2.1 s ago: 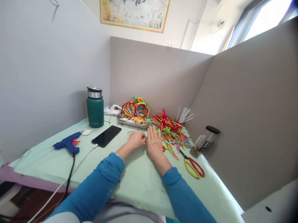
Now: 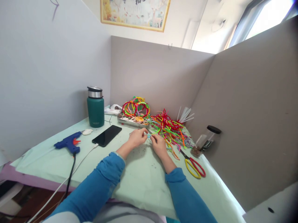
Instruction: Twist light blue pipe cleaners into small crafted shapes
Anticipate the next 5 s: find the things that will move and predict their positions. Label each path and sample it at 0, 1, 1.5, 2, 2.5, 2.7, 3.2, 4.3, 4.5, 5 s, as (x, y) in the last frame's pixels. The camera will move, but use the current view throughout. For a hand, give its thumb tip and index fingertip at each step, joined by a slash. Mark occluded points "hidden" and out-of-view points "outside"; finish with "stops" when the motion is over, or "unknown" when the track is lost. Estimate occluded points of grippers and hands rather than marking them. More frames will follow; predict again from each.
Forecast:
left hand: (147, 136)/(147, 133) (148, 138)/(150, 136) (147, 137)/(146, 137) (145, 138)/(145, 139) (146, 137)/(145, 139) (145, 138)/(144, 140) (146, 137)/(145, 138) (145, 141)/(145, 142) stops
right hand: (152, 137)/(149, 136) (151, 138)/(148, 138) (149, 140)/(147, 142) (148, 141)/(146, 143) (148, 141)/(146, 143) (148, 141)/(146, 144) (148, 141)/(147, 142) stops

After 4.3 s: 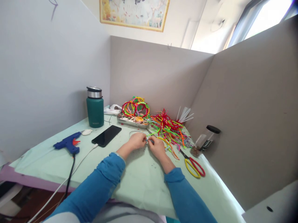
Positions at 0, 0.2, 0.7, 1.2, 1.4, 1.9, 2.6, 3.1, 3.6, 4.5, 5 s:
light blue pipe cleaner: (148, 140) (148, 139) (148, 138) (148, 140) (148, 139) (148, 138) (149, 133) (152, 127) (151, 125) (147, 125) (141, 125)
left hand: (145, 141)/(145, 142) (146, 141)/(144, 141) (145, 141)/(145, 142) (146, 141)/(145, 142) (145, 140)/(144, 141) (144, 139)/(143, 141) (144, 138)/(143, 140) (144, 136)/(143, 138) (145, 135)/(144, 138) (145, 134)/(144, 135) (145, 135)/(144, 132)

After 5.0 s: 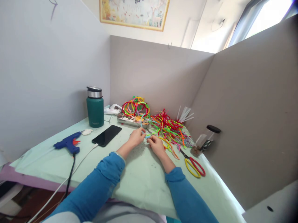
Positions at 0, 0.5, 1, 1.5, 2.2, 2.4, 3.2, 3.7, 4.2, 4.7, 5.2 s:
light blue pipe cleaner: (142, 125) (144, 128) (141, 129) (141, 129) (152, 135) (151, 134) (148, 148) (149, 148) stops
left hand: (145, 134)/(145, 132) (149, 138)/(148, 138) (149, 136)/(148, 138) (151, 136)/(150, 139) (149, 136)/(149, 137) (148, 135)/(147, 136) (147, 134)/(146, 136) (146, 134)/(146, 136) (146, 137)/(146, 139) stops

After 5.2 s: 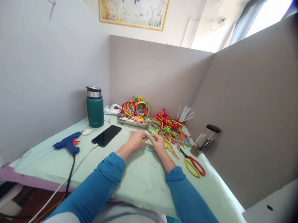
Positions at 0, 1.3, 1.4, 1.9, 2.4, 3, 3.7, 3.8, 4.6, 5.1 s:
light blue pipe cleaner: (149, 149) (145, 136) (152, 138) (152, 136) (149, 136) (147, 132) (145, 130) (145, 129) (144, 128) (139, 129)
right hand: (149, 136)/(149, 138) (154, 133)/(147, 139) (155, 132)/(148, 139) (149, 137)/(147, 141) stops

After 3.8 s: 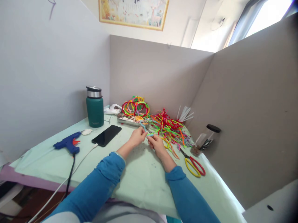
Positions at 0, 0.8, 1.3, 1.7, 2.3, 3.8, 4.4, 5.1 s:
light blue pipe cleaner: (145, 129) (144, 128) (139, 129) (140, 129) (140, 129) (151, 144) (151, 144) (149, 144)

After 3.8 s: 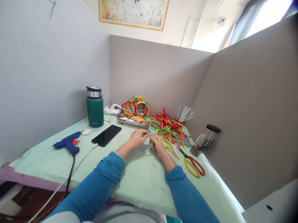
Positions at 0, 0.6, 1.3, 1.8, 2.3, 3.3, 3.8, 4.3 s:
light blue pipe cleaner: (151, 144) (151, 144) (149, 144) (148, 142) (147, 142) (146, 142) (144, 141) (150, 143)

